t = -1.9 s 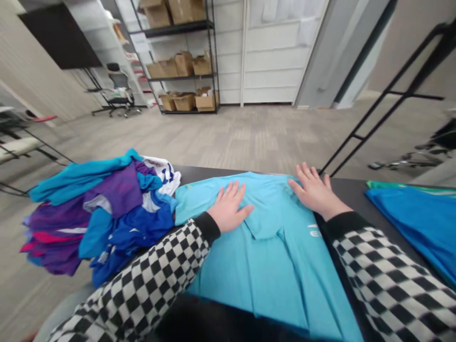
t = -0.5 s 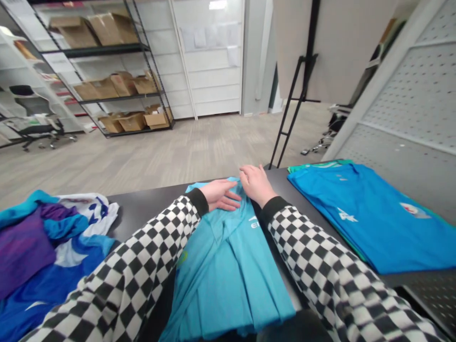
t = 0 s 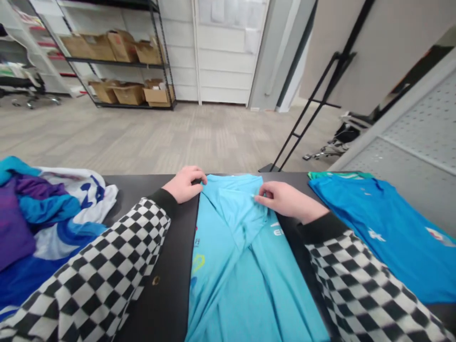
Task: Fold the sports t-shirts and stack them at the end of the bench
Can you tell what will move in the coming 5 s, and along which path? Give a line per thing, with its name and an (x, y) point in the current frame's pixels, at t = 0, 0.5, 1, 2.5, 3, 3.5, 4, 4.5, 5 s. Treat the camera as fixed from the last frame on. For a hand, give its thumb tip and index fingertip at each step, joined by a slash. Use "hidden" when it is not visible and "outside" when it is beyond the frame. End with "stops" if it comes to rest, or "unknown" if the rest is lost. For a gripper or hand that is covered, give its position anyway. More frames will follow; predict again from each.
light blue sports t-shirt: (242, 256) (237, 255) (239, 259) (229, 250) (231, 264) (236, 258) (237, 261) (242, 265) (247, 289)
left hand: (198, 185)/(204, 186) (199, 178)/(199, 183) (221, 194)/(229, 187) (232, 205)/(239, 194) (231, 205)/(238, 194) (231, 205)/(240, 195) (230, 205)/(239, 195) (228, 201)/(234, 192) outside
right hand: (255, 198)/(262, 199) (261, 197)/(266, 199) (259, 197)/(265, 198) (208, 318)/(203, 303) outside outside outside outside outside

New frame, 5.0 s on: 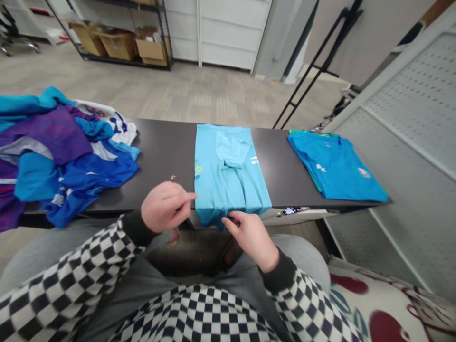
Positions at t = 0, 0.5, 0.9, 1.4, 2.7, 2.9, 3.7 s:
light blue sports t-shirt: (229, 174) (225, 181) (224, 181) (226, 183) (225, 183) (226, 182) (227, 179)
left hand: (192, 204)/(200, 200) (200, 214)/(199, 218) (201, 219)/(200, 221) (216, 237)/(218, 240) (230, 223)/(228, 226) (226, 225)/(223, 230) (221, 226)/(221, 231)
right hand: (224, 217)/(228, 227) (224, 216)/(225, 224) (222, 221)/(222, 225) (239, 212)/(243, 225) (252, 220)/(254, 227) (249, 221)/(249, 220) (232, 217)/(234, 219)

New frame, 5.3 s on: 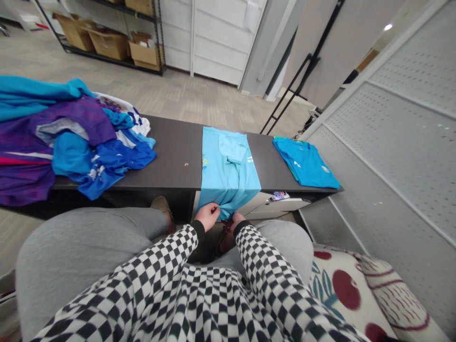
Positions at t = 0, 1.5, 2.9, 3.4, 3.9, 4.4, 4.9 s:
light blue sports t-shirt: (228, 171) (227, 172) (227, 171) (226, 183) (232, 192) (237, 164) (228, 152)
left hand: (220, 209)/(220, 212) (212, 219)/(211, 219) (208, 217)/(206, 213) (212, 229)/(212, 228) (213, 249)/(213, 232) (214, 185)/(222, 187) (217, 128)/(214, 130)

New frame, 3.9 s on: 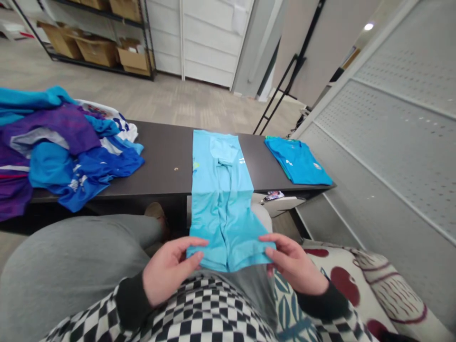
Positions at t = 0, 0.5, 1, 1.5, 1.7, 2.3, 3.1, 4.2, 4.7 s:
light blue sports t-shirt: (222, 195) (224, 166) (218, 154) (219, 156) (218, 158) (221, 156) (221, 156) (222, 161) (226, 170)
left hand: (203, 255)/(205, 237) (202, 189)/(211, 190) (207, 130)/(203, 132) (201, 131)/(202, 126) (196, 131)/(196, 129) (219, 154)/(220, 144) (225, 185)/(242, 170) (194, 194)/(205, 184) (166, 183)/(185, 176)
right hand: (265, 251)/(258, 236) (262, 190)/(257, 187) (232, 133)/(235, 136) (239, 135)/(239, 134) (238, 139)/(237, 138) (230, 139)/(230, 132) (225, 141)/(225, 136) (245, 191)/(237, 185) (255, 197)/(246, 193)

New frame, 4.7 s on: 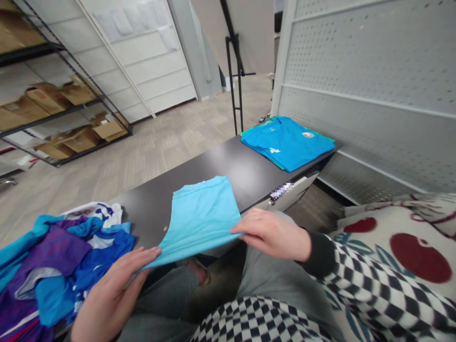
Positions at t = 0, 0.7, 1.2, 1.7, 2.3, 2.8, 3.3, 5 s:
light blue sports t-shirt: (202, 217) (181, 207) (205, 194) (196, 191) (207, 198) (218, 194) (225, 197) (282, 101)
left hand: (145, 272)/(160, 255) (178, 159)/(174, 162) (214, 152)/(211, 147) (244, 193)/(237, 178) (241, 230)/(245, 214) (237, 223)/(240, 212) (185, 209)/(198, 199) (280, 120)/(282, 122)
right hand: (240, 237)/(230, 236) (214, 180)/(212, 181) (239, 175)/(241, 177) (230, 168)/(228, 172) (257, 197)/(238, 189) (264, 199)/(255, 192) (272, 187)/(262, 188) (344, 90)/(336, 95)

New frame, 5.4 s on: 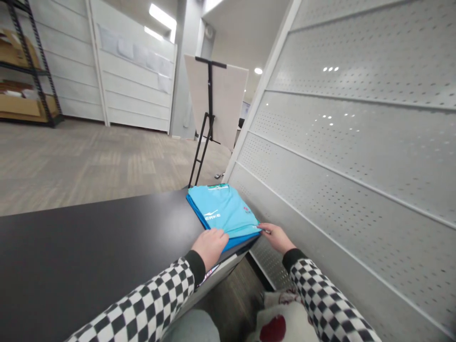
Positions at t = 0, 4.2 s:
light blue sports t-shirt: (224, 211) (219, 226)
left hand: (221, 243)/(223, 246) outside

